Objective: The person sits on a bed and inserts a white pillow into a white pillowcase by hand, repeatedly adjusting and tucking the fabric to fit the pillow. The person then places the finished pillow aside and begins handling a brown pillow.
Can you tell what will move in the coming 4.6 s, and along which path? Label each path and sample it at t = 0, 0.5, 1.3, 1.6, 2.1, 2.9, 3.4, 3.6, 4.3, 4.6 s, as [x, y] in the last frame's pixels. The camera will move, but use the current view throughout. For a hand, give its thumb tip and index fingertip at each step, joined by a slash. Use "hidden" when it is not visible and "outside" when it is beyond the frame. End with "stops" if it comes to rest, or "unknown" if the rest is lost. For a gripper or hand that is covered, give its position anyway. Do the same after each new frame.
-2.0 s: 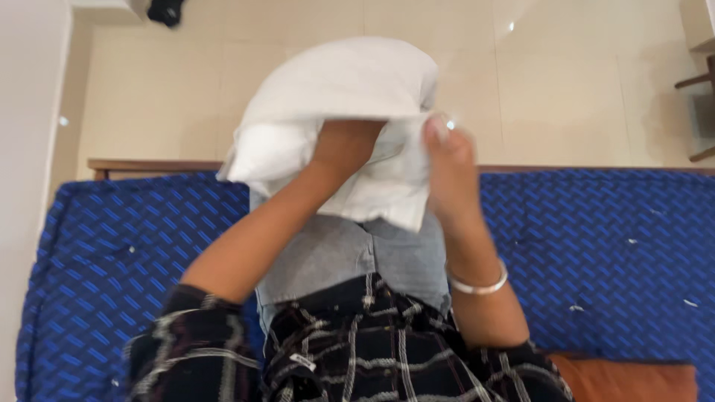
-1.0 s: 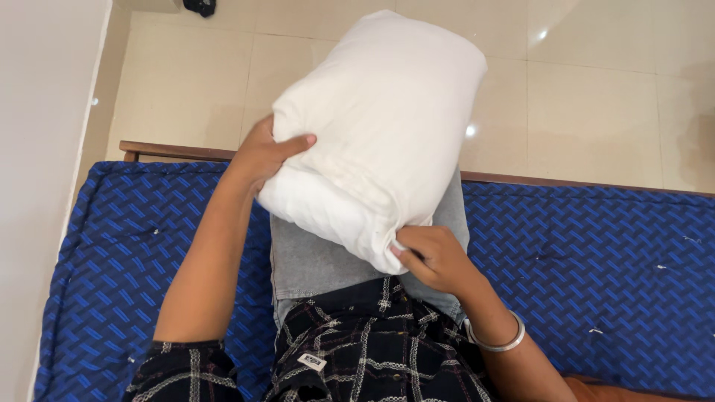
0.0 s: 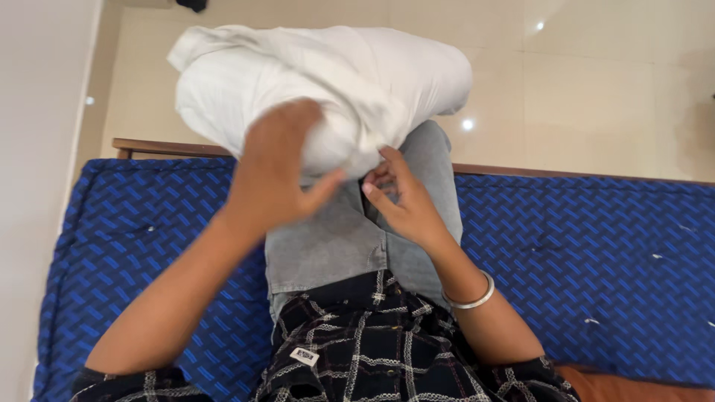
white pillowcase: [363, 78] [353, 84] [366, 107] [374, 99] [370, 134] [370, 145] [428, 63] [415, 49] [361, 145] [356, 144]
white pillow: [285, 100] [292, 113] [366, 112] [330, 138] [345, 192] [364, 169] [425, 90] [415, 49] [361, 145] [356, 144]
left hand: [339, 192]/[324, 153] [362, 196]/[355, 156] [396, 131]/[411, 97] [397, 138]/[412, 112] [274, 162]/[256, 117] [276, 169]/[287, 178] [336, 80]/[318, 12] [290, 36]/outside [278, 187]/[273, 134] [256, 180]/[221, 147]
right hand: [362, 192]/[372, 152] [392, 141]/[387, 145] [365, 190]/[343, 197] [478, 147]/[451, 136] [417, 244]/[433, 251] [423, 122]/[423, 117] [503, 55]/[543, 34] [473, 101]/[491, 94] [387, 203]/[400, 156] [331, 265]/[349, 202]

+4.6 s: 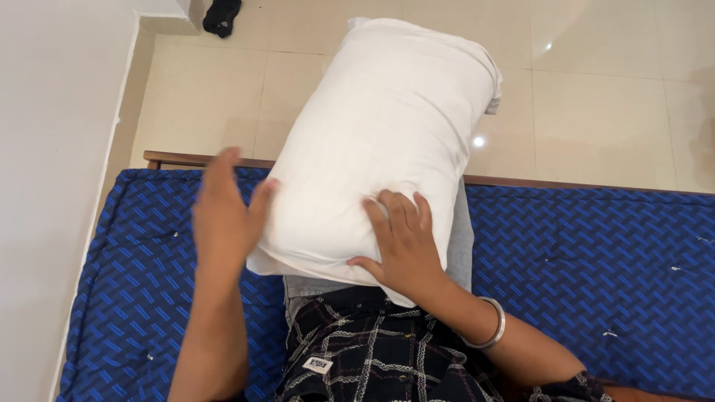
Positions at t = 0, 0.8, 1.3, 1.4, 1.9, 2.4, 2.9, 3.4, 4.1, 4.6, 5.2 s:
white pillowcase: [374, 151] [383, 152] [375, 146] [377, 144] [379, 144] [373, 152] [370, 151] [389, 149] [373, 154] [372, 162] [403, 168]
white pillow: [374, 151] [383, 152] [375, 146] [377, 144] [379, 144] [373, 152] [370, 151] [389, 149] [373, 154] [372, 162] [403, 163]
left hand: [281, 183]/[250, 153] [335, 211]/[311, 203] [393, 213]/[378, 215] [361, 198]/[347, 192] [270, 170]/[273, 171] [249, 196]/[239, 202] [259, 216]/[254, 214] [301, 175]/[291, 148] [284, 243]/[270, 196] [290, 213]/[270, 163] [345, 145]/[342, 160]
right hand: [348, 265]/[366, 204] [383, 248]/[410, 256] [406, 185]/[412, 207] [409, 181]/[410, 202] [393, 196]/[410, 210] [290, 229]/[270, 196] [298, 253]/[272, 202] [312, 250]/[312, 243] [375, 286]/[387, 217] [490, 191]/[473, 205] [464, 181]/[480, 178]

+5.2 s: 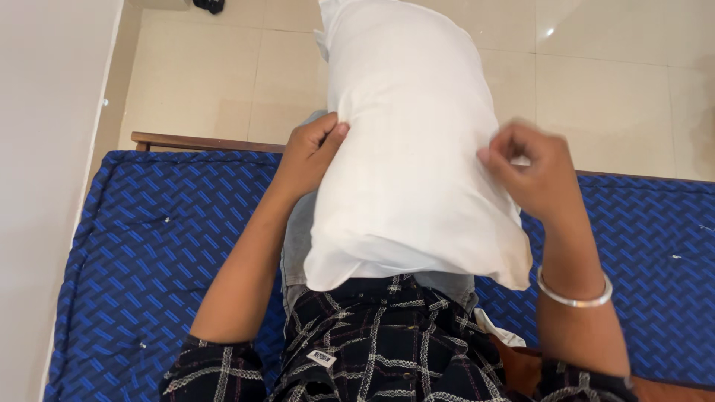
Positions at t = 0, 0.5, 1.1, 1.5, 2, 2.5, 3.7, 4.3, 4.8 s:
white pillowcase: [410, 151] [422, 151] [410, 149] [441, 140] [386, 122] [345, 109] [328, 115] [321, 110] [303, 91]
white pillow: [410, 145] [422, 145] [410, 144] [436, 129] [375, 116] [312, 104] [303, 113] [300, 108] [288, 88]
left hand: [348, 125]/[345, 142] [366, 87]/[348, 110] [350, 142]/[342, 144] [384, 145]/[407, 118] [381, 109]/[380, 92] [376, 96]/[402, 58] [392, 81]/[367, 80] [359, 40]/[339, 55] [371, 35]/[355, 51]
right hand: [475, 164]/[492, 162] [408, 183]/[404, 116] [415, 100]/[427, 124] [511, 80]/[481, 109] [530, 35]/[497, 37] [548, 79]/[554, 47] [558, 76]/[547, 95] [599, 93]/[587, 94] [517, 97]/[520, 63]

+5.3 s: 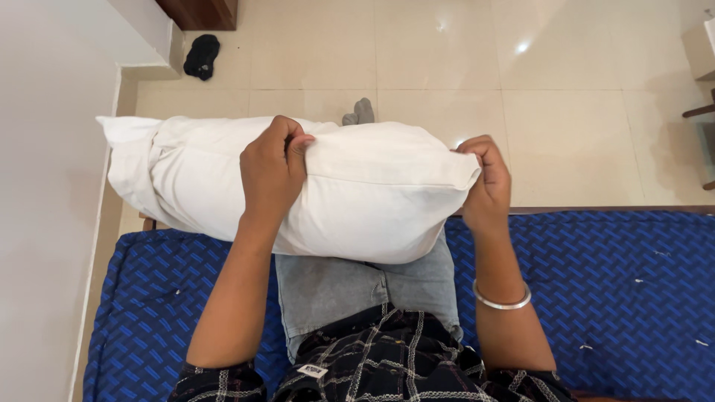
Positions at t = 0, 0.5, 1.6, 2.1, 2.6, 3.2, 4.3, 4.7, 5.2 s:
white pillowcase: [296, 188] [291, 190] [292, 192] [294, 190] [356, 131] [385, 156] [415, 171] [404, 194] [430, 190]
white pillow: [285, 188] [281, 187] [277, 192] [289, 191] [351, 131] [371, 159] [375, 180] [390, 219] [401, 209]
left hand: [313, 132]/[299, 142] [328, 153]/[316, 154] [345, 122]/[337, 128] [157, 173]/[149, 176] [180, 150]/[186, 158] [317, 216]/[328, 220] [428, 204]/[436, 185] [322, 222]/[315, 200] [361, 180]/[361, 167]
right hand: [458, 158]/[457, 161] [412, 191]/[400, 204] [414, 187]/[427, 186] [413, 186]/[413, 152] [542, 196]/[547, 181] [323, 225]/[349, 214] [474, 249]/[470, 261] [472, 290]/[483, 297] [369, 245]/[390, 177]

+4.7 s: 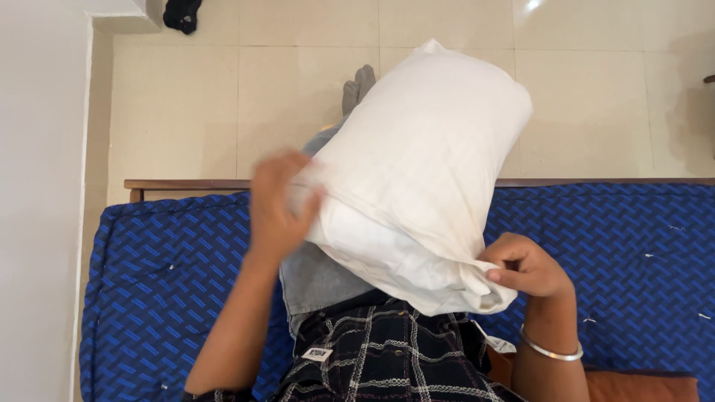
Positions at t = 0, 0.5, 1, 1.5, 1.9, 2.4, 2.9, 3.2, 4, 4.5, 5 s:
white pillowcase: [419, 168] [449, 164] [441, 145] [427, 138] [415, 140] [405, 135] [413, 149] [420, 152] [423, 175] [423, 171] [427, 168]
white pillow: [402, 195] [415, 185] [439, 162] [410, 165] [403, 162] [405, 141] [413, 149] [420, 152] [423, 175] [423, 171] [427, 168]
left hand: [327, 199]/[319, 174] [369, 152]/[370, 136] [406, 171]/[407, 153] [355, 180]/[350, 174] [409, 207]/[406, 188] [428, 207]/[416, 199] [357, 162]/[342, 153] [349, 97]/[342, 104] [335, 77]/[330, 95] [321, 97]/[320, 109] [326, 94]/[328, 104]
right hand: [490, 273]/[501, 279] [380, 225]/[405, 148] [409, 141]/[418, 122] [391, 181]/[392, 137] [402, 137]/[398, 119] [405, 211]/[397, 196] [422, 262]/[404, 249] [393, 305]/[386, 298] [377, 156]/[384, 108] [377, 175]/[380, 128] [394, 173]/[393, 134]

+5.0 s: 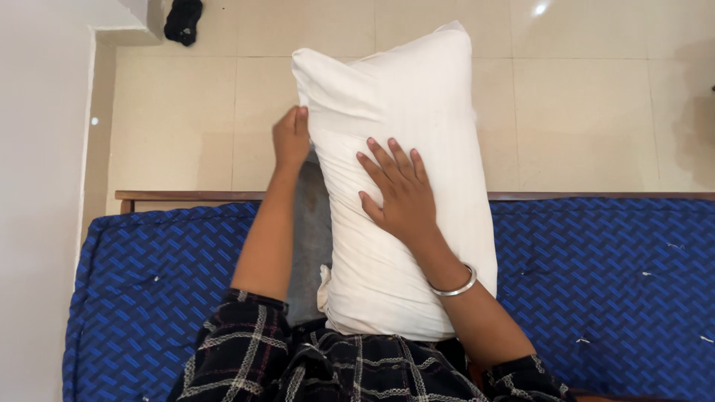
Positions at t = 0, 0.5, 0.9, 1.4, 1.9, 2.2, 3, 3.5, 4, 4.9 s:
white pillowcase: [402, 184] [404, 184] [395, 169] [387, 157] [384, 154] [416, 153] [394, 151] [401, 157] [411, 158] [382, 184]
white pillow: [402, 184] [404, 184] [395, 169] [387, 157] [384, 154] [416, 153] [394, 151] [401, 157] [411, 158] [382, 184]
left hand: [303, 111]/[307, 120] [314, 116]/[313, 122] [276, 97]/[293, 97] [263, 58]/[285, 74] [284, 14]/[300, 14] [280, 9]/[298, 3] [254, 53]/[291, 30] [307, 104]/[316, 95] [315, 158]/[335, 149] [401, 177]/[375, 136]
right hand: [363, 192]/[360, 154] [350, 232]/[349, 194] [444, 155]/[445, 141] [469, 57]/[472, 47] [470, 76]/[493, 61] outside [534, 28]/[513, 21] [537, 80]/[523, 54] [532, 97]/[525, 79] [423, 150]/[441, 140]

